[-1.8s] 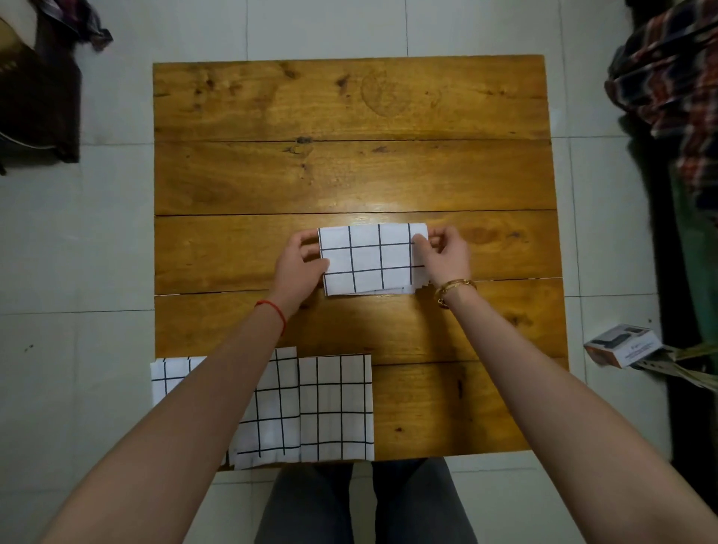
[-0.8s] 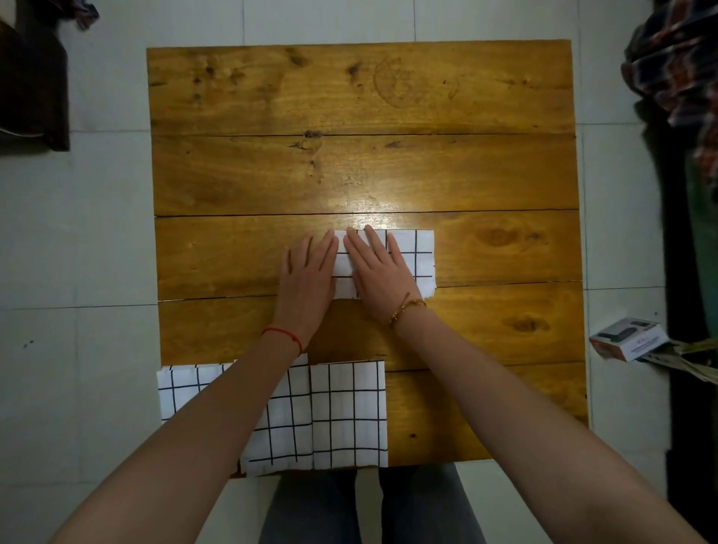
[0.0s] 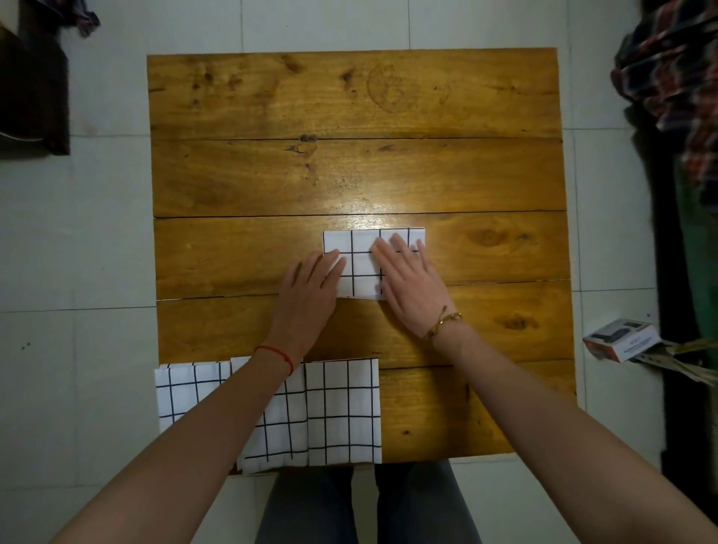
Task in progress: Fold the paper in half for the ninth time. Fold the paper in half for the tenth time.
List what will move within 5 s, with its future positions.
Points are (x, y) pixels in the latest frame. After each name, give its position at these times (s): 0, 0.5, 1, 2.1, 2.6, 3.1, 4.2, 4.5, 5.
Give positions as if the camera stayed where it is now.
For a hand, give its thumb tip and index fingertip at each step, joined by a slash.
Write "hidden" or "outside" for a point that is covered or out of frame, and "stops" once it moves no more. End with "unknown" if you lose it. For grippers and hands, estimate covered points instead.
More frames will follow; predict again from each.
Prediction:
folded white grid-patterned paper: (374, 264) (376, 263) (374, 264) (387, 300) (408, 385) (411, 405) (410, 402) (413, 410) (415, 401)
left hand: (329, 291)/(337, 259) (322, 318)/(331, 286) (333, 287)/(317, 281) (351, 297)/(334, 267) (374, 368)/(372, 345) (374, 394)/(377, 364) (371, 469)/(371, 430) (335, 459)/(320, 421) (307, 454)/(298, 417)
right hand: (382, 280)/(376, 247) (391, 319)/(379, 289) (409, 235)/(409, 230) (430, 290)/(426, 296) (447, 394)/(444, 397) (444, 419)/(446, 426) (447, 436)/(453, 405) (391, 442)/(384, 411) (384, 432)/(386, 399)

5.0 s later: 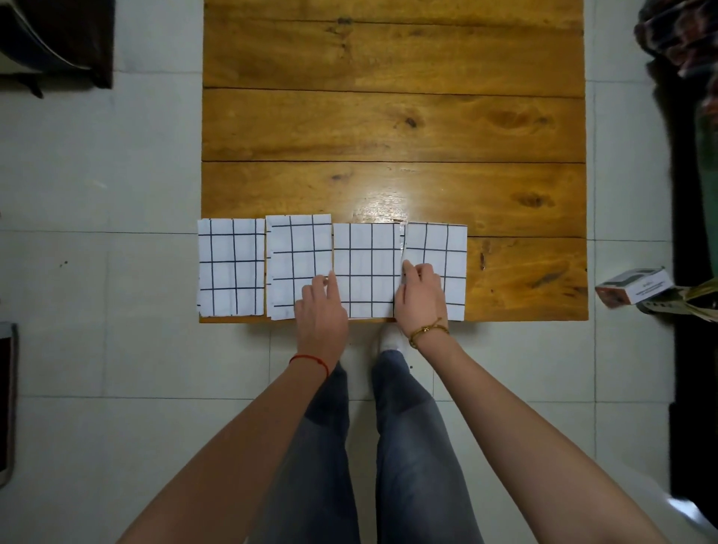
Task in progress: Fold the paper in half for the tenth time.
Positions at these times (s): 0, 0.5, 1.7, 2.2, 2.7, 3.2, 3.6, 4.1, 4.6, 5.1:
left hand: (334, 302)/(327, 269) (318, 302)/(318, 266) (222, 298)/(219, 266) (199, 300)/(193, 272) (253, 302)/(257, 266) (290, 298)/(299, 259) (324, 304)/(324, 262) (359, 309)/(369, 265) (383, 324)/(388, 286) (343, 299)/(338, 267)
right hand: (405, 285)/(408, 261) (394, 286)/(391, 266) (291, 282)/(290, 267) (264, 277)/(266, 266) (327, 278)/(331, 263) (383, 272)/(389, 258) (393, 280)/(398, 263) (451, 279)/(458, 261) (450, 285)/(463, 258) (456, 273)/(471, 255)

